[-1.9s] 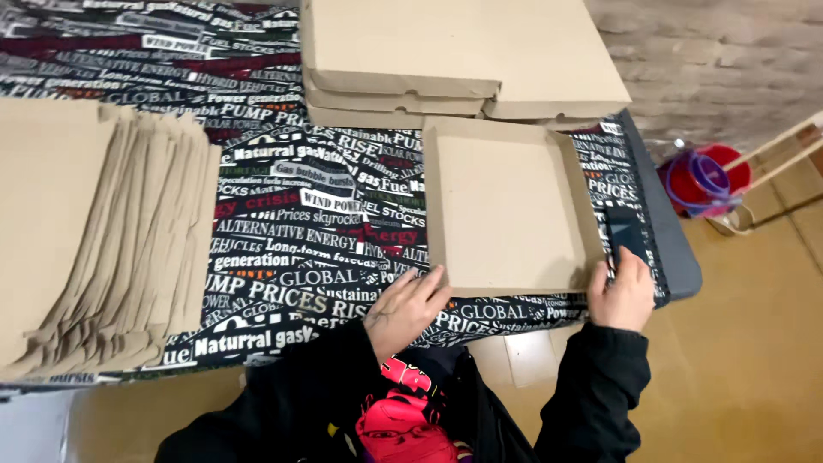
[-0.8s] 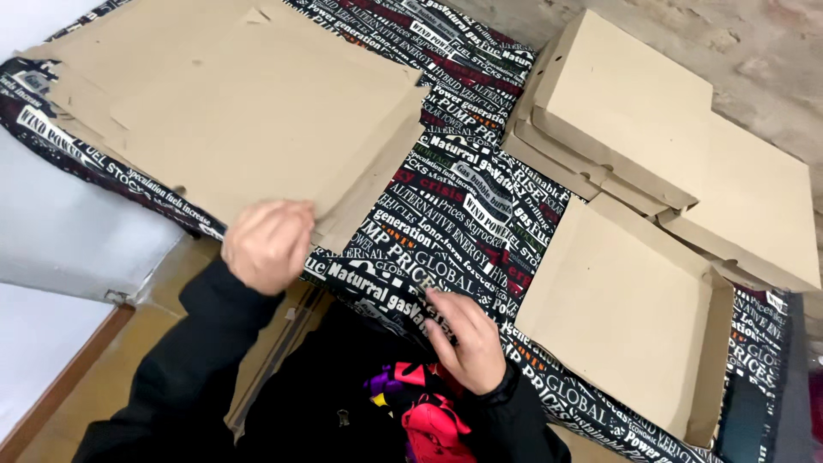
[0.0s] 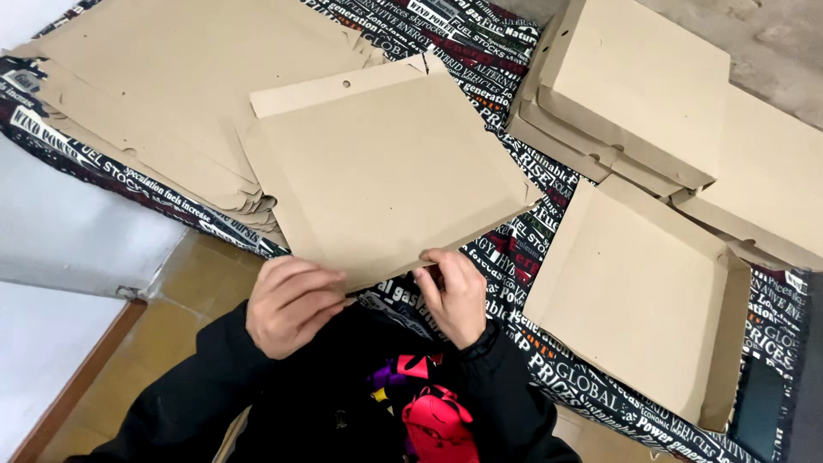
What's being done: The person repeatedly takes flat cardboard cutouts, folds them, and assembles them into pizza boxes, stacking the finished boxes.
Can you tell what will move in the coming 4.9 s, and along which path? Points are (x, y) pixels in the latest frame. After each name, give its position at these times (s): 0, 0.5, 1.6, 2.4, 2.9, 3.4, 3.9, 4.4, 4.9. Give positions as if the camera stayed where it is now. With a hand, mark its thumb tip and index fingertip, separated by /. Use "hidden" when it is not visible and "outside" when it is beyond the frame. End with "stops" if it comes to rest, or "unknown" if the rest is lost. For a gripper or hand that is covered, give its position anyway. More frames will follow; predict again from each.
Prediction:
brown cardboard pizza box lid: (635, 298) (635, 298) (635, 298) (635, 298) (635, 298) (644, 308) (767, 341) (742, 274) (539, 262)
brown cardboard pizza box base: (386, 174) (390, 166) (419, 305) (409, 299) (392, 227) (386, 249) (482, 250) (518, 255) hidden
left hand: (348, 309)/(343, 296) (360, 294)/(357, 284) (219, 332)/(219, 335) (217, 340)/(221, 341) (239, 303)/(241, 296) (242, 303)/(249, 292) (356, 310)/(360, 300) (411, 314)/(413, 315) (436, 317)/(434, 241)
right hand: (415, 265)/(422, 255) (400, 274)/(410, 261) (633, 280)/(614, 249) (601, 271)/(572, 244) (667, 398)/(628, 393) (665, 426)/(641, 426) outside (682, 376)/(750, 370) (476, 331)/(486, 302)

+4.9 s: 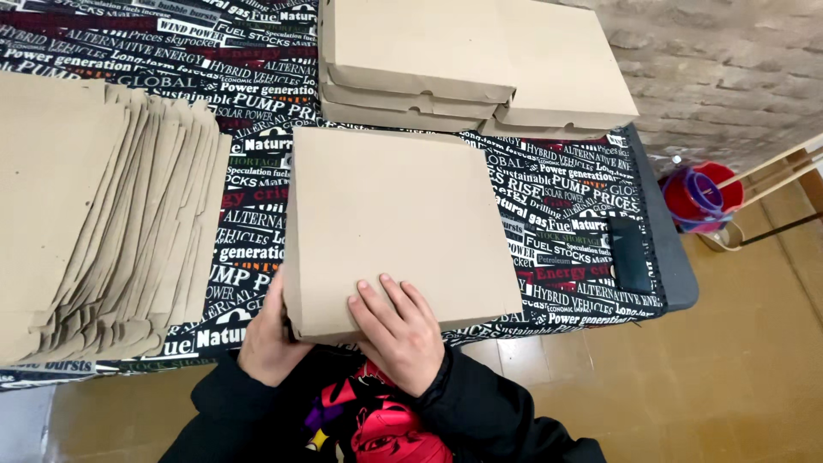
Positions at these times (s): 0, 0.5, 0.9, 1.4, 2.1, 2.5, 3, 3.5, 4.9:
brown cardboard pizza box lid: (399, 231) (403, 236) (397, 242) (394, 224) (377, 230) (373, 229) (387, 233) (562, 178) (588, 30)
left hand: (325, 333)/(284, 264) (301, 333)/(263, 239) (299, 139)/(279, 151) (313, 115)/(298, 116) (290, 115)/(301, 117) (291, 110)/(295, 112) (275, 109)/(289, 120) (287, 108)/(307, 114) unknown
right hand: (361, 329)/(352, 300) (368, 353)/(364, 300) (486, 275)/(516, 248) (479, 273)/(505, 244) (441, 334)/(482, 254) (464, 297)/(483, 250) (494, 288)/(504, 256) (631, 269)/(636, 246) (591, 112)/(622, 87)

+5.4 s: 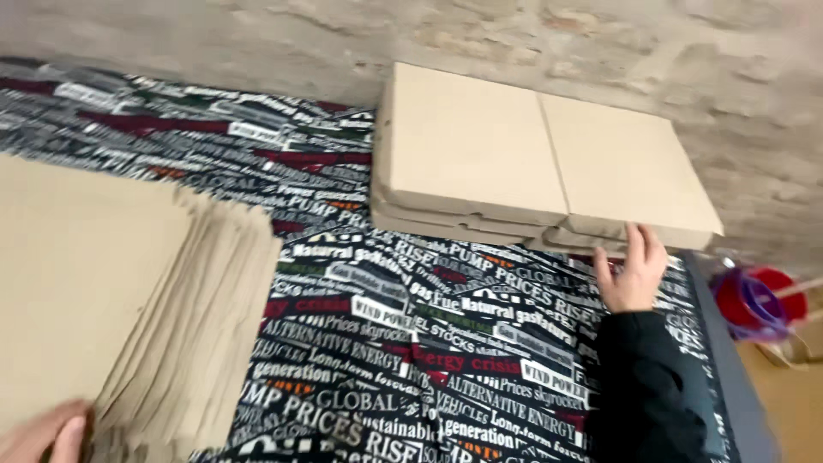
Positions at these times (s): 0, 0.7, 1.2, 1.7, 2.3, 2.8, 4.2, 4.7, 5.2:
brown cardboard pizza box lid: (624, 170) (616, 189) stops
brown cardboard pizza box base: (71, 277) outside outside (243, 379) (371, 371) (394, 373) (426, 382) (435, 380) (438, 355)
right hand: (595, 250)/(622, 225) (517, 333)/(519, 308) (511, 339)/(514, 310) outside/(398, 439) outside/(503, 431) outside/(515, 408) outside outside outside

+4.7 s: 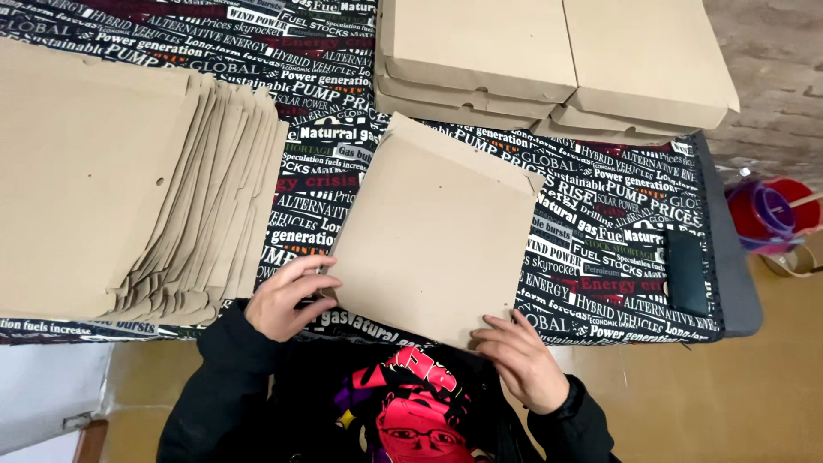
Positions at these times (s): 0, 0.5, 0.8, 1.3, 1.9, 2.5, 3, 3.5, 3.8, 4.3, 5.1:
brown cardboard pizza box base: (435, 234) (437, 216) (456, 194) (451, 202) stops
brown cardboard pizza box lid: (80, 177) (80, 177) (80, 177) (80, 177) outside (164, 206) (177, 205) (211, 196) (216, 197) (200, 196) (380, 292)
left hand: (333, 301)/(338, 284) (346, 305)/(344, 311) (371, 289)/(367, 292) (343, 276)/(332, 251) (134, 289)/(119, 273) (165, 343)/(181, 331) (187, 349)/(174, 354) (203, 338)/(196, 341) (214, 333)/(201, 329) (153, 361)/(146, 357) (203, 417)/(210, 314)
right hand: (494, 355)/(477, 350) (510, 333)/(513, 324) (531, 307)/(533, 303) (524, 283)/(538, 260) (374, 349)/(370, 331) (247, 314)/(242, 257) (246, 289)/(258, 283) (251, 299)/(263, 292) (250, 305)/(261, 297) (363, 281)/(367, 257) (544, 188)/(512, 170)

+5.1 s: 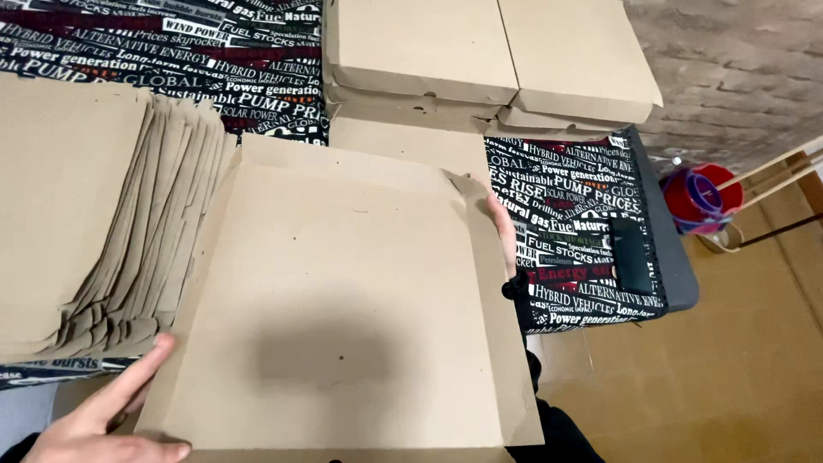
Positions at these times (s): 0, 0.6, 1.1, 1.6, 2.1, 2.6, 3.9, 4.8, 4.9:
brown cardboard pizza box base: (411, 135) (411, 135) (411, 135) (431, 212) (413, 227) (411, 218) (427, 222) hidden hidden
brown cardboard pizza box lid: (347, 309) (368, 301) (641, 175) (694, 204) (614, 188) (563, 168) (600, 186) (445, 232) (451, 232)
left hand: (167, 459)/(168, 348) (189, 428)/(196, 339) (341, 302)/(332, 243) (360, 297)/(355, 295) (304, 311)/(305, 313) (332, 302)/(322, 305) (365, 309)/(352, 312) (372, 320)/(340, 267) (370, 325)/(337, 259)
right hand: (498, 195)/(467, 179) (514, 209)/(488, 194) (796, 298)/(806, 270) outside (734, 267)/(737, 256) (619, 242)/(640, 213) (687, 238)/(705, 208) (367, 320)/(360, 295) (367, 323)/(362, 296)

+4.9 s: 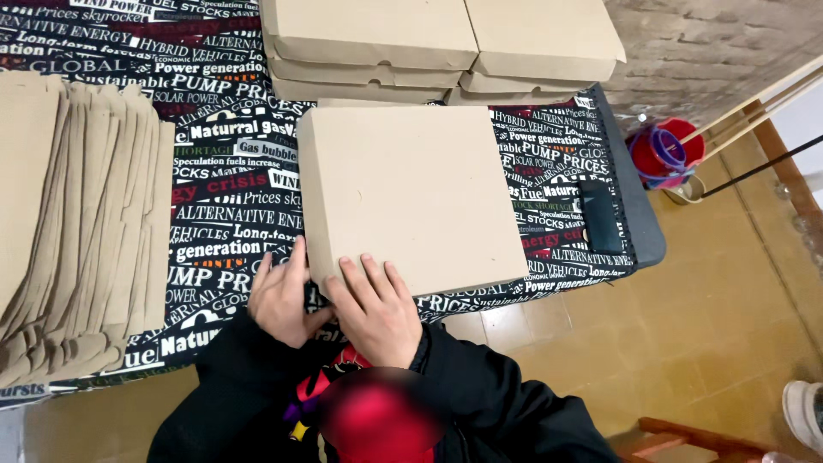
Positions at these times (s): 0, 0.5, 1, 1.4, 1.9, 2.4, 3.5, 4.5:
brown cardboard pizza box lid: (414, 202) (415, 205) (408, 203) (414, 200) (412, 197) (399, 206) (347, 219) (496, 42)
left hand: (342, 306)/(299, 242) (318, 148)/(296, 132) (341, 112)/(310, 125) (335, 103)/(326, 100) (333, 95)/(330, 98) (308, 104)/(307, 90) (209, 107)/(228, 112) (439, 151)/(435, 64)
right hand: (336, 304)/(326, 277) (511, 256)/(532, 232) (511, 244)/(515, 232) (512, 249)/(517, 231) (510, 247)/(519, 232) (499, 242)/(507, 229) (478, 252)/(475, 227) (595, 112)/(592, 101)

